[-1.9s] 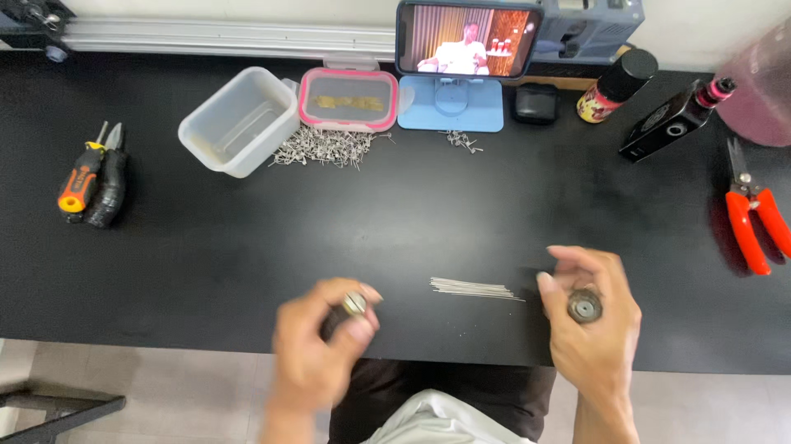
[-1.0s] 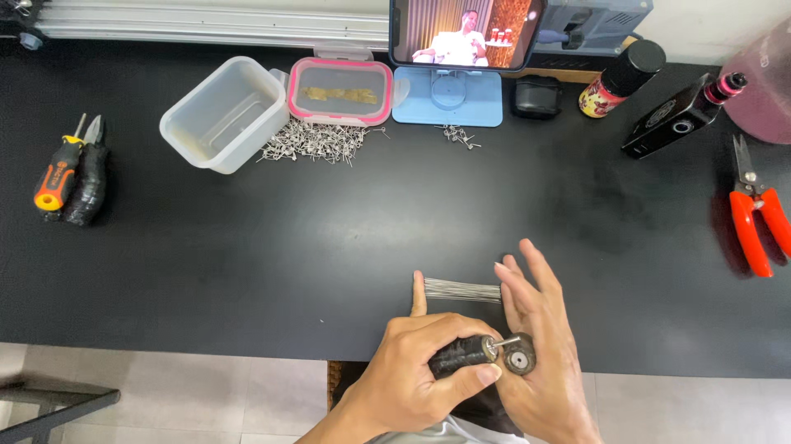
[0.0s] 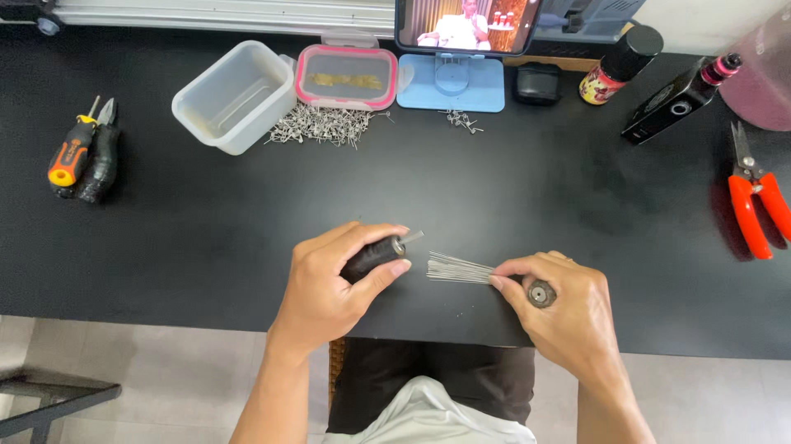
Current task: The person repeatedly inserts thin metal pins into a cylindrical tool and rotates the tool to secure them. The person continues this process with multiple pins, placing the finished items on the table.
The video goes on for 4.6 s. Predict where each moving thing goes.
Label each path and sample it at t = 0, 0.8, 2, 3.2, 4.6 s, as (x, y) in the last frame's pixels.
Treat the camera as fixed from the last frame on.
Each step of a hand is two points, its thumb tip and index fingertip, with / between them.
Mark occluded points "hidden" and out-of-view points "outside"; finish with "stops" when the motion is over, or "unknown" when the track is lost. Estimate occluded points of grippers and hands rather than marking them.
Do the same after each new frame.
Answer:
black-handled tool with metal rod: (374, 257) (421, 341) (435, 319) hidden (460, 324)
gray-brown cylindrical tool: (540, 292) (568, 302) (528, 320) (523, 330) (519, 321)
thin metal pin: hidden (480, 340) (474, 276) hidden (496, 303)
left hand: (403, 260)/(401, 235) (443, 373)/(483, 325) (463, 340)/(476, 298) (459, 344)/(506, 287) (488, 347)/(490, 236)
right hand: (496, 279)/(496, 283) (506, 311)/(512, 314) (516, 347)/(539, 305) (523, 323)/(522, 332) (520, 329)/(511, 316)

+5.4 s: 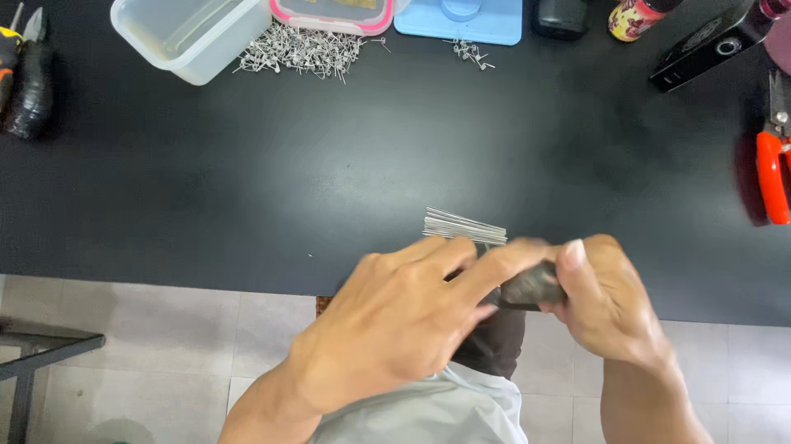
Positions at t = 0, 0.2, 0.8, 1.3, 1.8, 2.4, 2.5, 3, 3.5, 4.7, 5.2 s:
black-handled tool with metal rod: (476, 286) (476, 288) (477, 285) (476, 289) (453, 283) (419, 258) (375, 217) (344, 210) (371, 232) (421, 300) (419, 302)
gray-brown cylindrical tool: (534, 285) (527, 277) (524, 272) (523, 279) (582, 234) (571, 239) (568, 240) (549, 249) (556, 241) (576, 258) (574, 259)
thin metal pin: (496, 292) (494, 299) (490, 281) (492, 278) (483, 279) (447, 251) (404, 205) hidden hidden hidden hidden
left hand: (479, 310)/(519, 246) (482, 308)/(498, 260) (471, 300)/(505, 253) (476, 308)/(499, 211) (475, 301)/(484, 249) (435, 265)/(439, 242) (399, 229)/(407, 204) (372, 219)/(362, 128) (406, 249)/(420, 201) (445, 332)/(491, 286) (446, 333)/(481, 301)
right hand: (557, 274)/(535, 296) (545, 297)/(523, 245) (563, 236)/(524, 294) (541, 281)/(547, 280) (538, 218)/(555, 210) (532, 215)/(538, 222) (526, 219)/(532, 220) (501, 230)/(501, 236) (504, 234)/(511, 214) (509, 269)/(510, 270) (506, 268)/(512, 269)

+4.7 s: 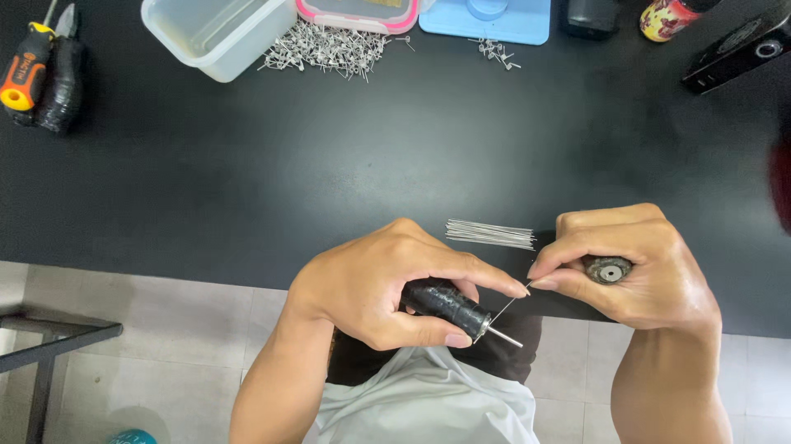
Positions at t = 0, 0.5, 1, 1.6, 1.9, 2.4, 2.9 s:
black-handled tool with metal rod: (446, 306) (443, 307) (454, 279) (456, 283) (478, 293) (483, 288) (489, 289)
gray-brown cylindrical tool: (607, 268) (604, 268) (555, 284) (530, 286) (535, 293) (538, 280) (538, 278)
thin metal pin: (504, 310) (505, 302) (507, 231) (492, 240) (495, 256) (501, 282) (506, 308)
left hand: (470, 339)/(519, 294) (470, 340)/(508, 308) (491, 308)/(504, 253) (487, 305)/(499, 256) (495, 323)/(504, 262) (483, 304)/(521, 260) (489, 303)/(510, 239)
right hand: (535, 276)/(536, 277) (531, 275)/(537, 276) (543, 309)/(575, 274) (524, 305)/(554, 281) (552, 298)/(544, 284) (590, 266)/(552, 276) (538, 300)/(534, 245)

